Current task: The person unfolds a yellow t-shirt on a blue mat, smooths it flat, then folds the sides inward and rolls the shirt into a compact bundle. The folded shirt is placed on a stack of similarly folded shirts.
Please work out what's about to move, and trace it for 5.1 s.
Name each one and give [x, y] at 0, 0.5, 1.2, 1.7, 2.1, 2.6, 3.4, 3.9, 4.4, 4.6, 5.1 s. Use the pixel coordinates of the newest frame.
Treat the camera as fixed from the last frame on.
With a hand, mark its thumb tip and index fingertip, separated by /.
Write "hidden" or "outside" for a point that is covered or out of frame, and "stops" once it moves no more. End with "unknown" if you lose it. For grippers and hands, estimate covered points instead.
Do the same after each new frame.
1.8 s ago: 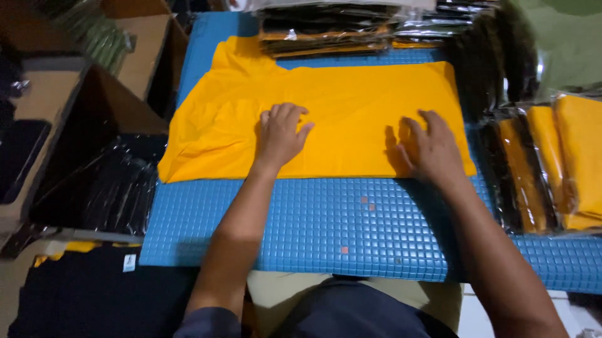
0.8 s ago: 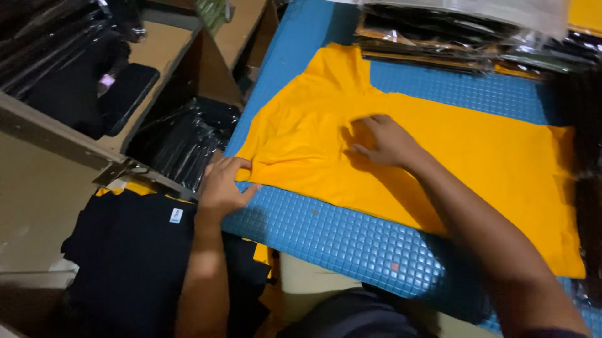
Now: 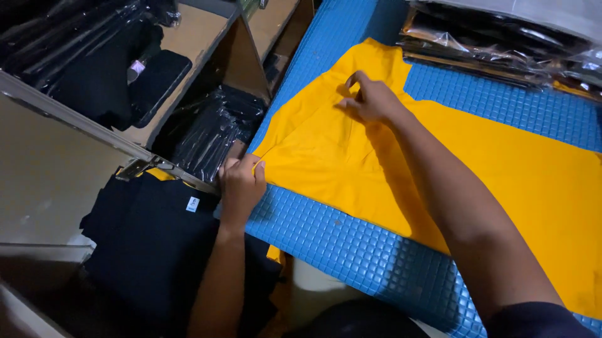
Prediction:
yellow t-shirt: [433, 174] [434, 177] [434, 176] [430, 177] [432, 186] [442, 179] [464, 189] [446, 178] [443, 192] [440, 207] [430, 206]
left hand: [263, 163]/[260, 164] [264, 161]/[258, 162] [267, 161]/[258, 158] [339, 208]/[300, 178] [325, 195]/[300, 170] [401, 223]/[384, 182] [437, 244]/[429, 196] [413, 228]/[419, 194] [398, 242]/[407, 203] [394, 265]/[404, 222] [358, 143]/[351, 115]
right hand: [341, 103]/[349, 88] [360, 131]/[348, 109] [363, 128]/[352, 106] [361, 126]/[353, 107] [386, 148]/[387, 121] [442, 244]/[465, 204] [497, 254]/[542, 218] [549, 279]/[583, 244] [489, 275]/[520, 233] [484, 296]/[516, 250] [449, 199]/[464, 160]

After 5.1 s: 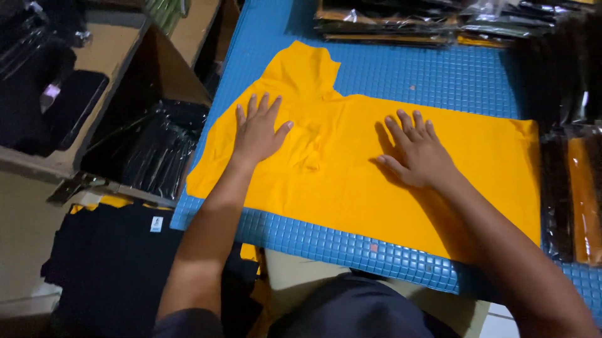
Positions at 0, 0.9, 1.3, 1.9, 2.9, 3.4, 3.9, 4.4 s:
yellow t-shirt: [367, 167] [366, 167] [357, 161] [359, 161] [361, 169] [354, 169] [362, 163] [367, 166]
left hand: [291, 123]/[280, 99] [287, 117]/[261, 94] [285, 115]/[259, 93] [281, 115]/[254, 92] [208, 185]/[199, 182] [242, 188]/[229, 175] [197, 186]/[195, 180] [203, 187]/[196, 186]
right hand: [380, 156]/[386, 119] [331, 88]/[338, 83] [271, 91]/[264, 68] [267, 94]/[261, 69] [266, 127]/[254, 99] [274, 115]/[266, 106] [305, 199]/[300, 195] [309, 207]/[308, 202]

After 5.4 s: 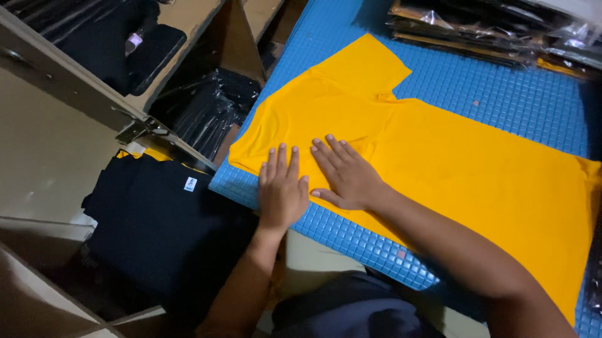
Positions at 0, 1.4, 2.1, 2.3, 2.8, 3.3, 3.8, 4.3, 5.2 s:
yellow t-shirt: [409, 176] [418, 174] [414, 169] [413, 170] [410, 168] [408, 172] [410, 175] [415, 194] [410, 195]
left hand: [305, 179]/[295, 148] [338, 177]/[321, 144] [421, 134]/[417, 104] [415, 131]/[410, 102] [375, 88]/[377, 84] [376, 98]/[402, 87] [379, 96]/[383, 86] [335, 133]/[340, 132] [351, 176]/[351, 181]
right hand: [311, 194]/[311, 150] [481, 206]/[508, 165] [445, 166]/[468, 131] [498, 167]/[527, 138] [530, 154]/[556, 133] [530, 159]/[546, 147] [564, 162]/[559, 164] [581, 217]/[580, 207] [581, 272]/[589, 252]

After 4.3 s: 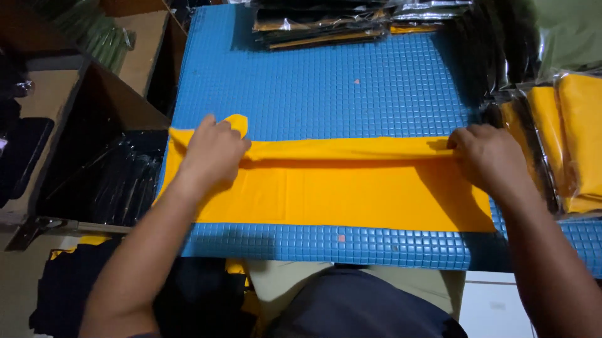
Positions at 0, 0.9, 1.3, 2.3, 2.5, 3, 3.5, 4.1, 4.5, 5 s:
left hand: [233, 156]/[240, 152] [266, 187]/[267, 192] [275, 191]/[283, 187] [318, 198]/[322, 188] [340, 194]/[346, 193] [327, 195]/[329, 193] [304, 199]/[318, 189] [302, 198]/[318, 190] [304, 196]/[317, 192] [213, 161]/[212, 142]
right hand: [456, 148]/[451, 140] [474, 192]/[471, 173] [474, 190]/[472, 180] [483, 207]/[488, 179] [484, 200]/[486, 179] [479, 205]/[468, 194] [464, 185]/[475, 162] [464, 159]/[470, 149] [463, 155]/[466, 139] [390, 186]/[389, 162]

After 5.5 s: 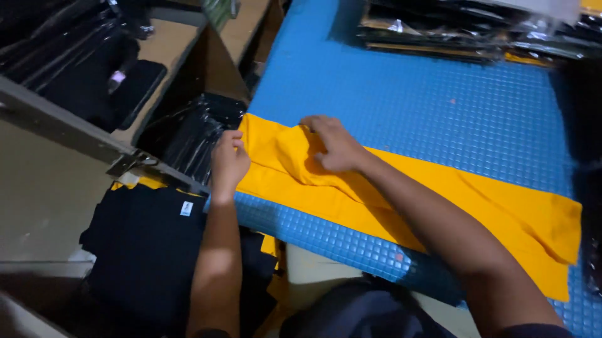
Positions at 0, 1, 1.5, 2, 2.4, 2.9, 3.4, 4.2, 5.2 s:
yellow t-shirt: [386, 197] [384, 196] [401, 171] [401, 167] [395, 166] [402, 167] [400, 169] [402, 165] [391, 165]
left hand: [239, 151]/[241, 136] [253, 127]/[246, 113] [263, 107]/[267, 99] [261, 105]/[270, 89] [261, 101]/[268, 100] [256, 100]/[259, 98] [316, 144]/[309, 125] [340, 162]/[357, 150] [335, 155]/[349, 146]
right hand: [314, 156]/[302, 122] [315, 205]/[328, 162] [399, 181]/[403, 148] [314, 177]/[306, 136] [329, 204]/[322, 193] [312, 210]/[321, 200] [343, 179]/[342, 153] [413, 176]/[408, 162] [547, 208]/[551, 203]

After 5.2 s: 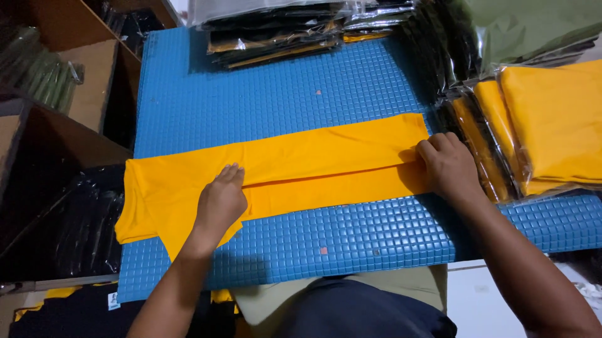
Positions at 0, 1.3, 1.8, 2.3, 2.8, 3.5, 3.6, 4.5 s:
left hand: [233, 185]/[244, 170] [323, 167]/[306, 139] [300, 171]/[272, 142] [205, 165]/[197, 145] [236, 178]/[221, 155] [240, 188]/[244, 185] [241, 189]/[247, 186] [297, 181]/[290, 171]
right hand: [420, 155]/[420, 150] [338, 162]/[343, 129] [347, 154]/[353, 118] [329, 164]/[335, 125] [330, 164]/[335, 124] [367, 174]/[362, 166] [384, 166]/[384, 159] [380, 128]/[385, 121]

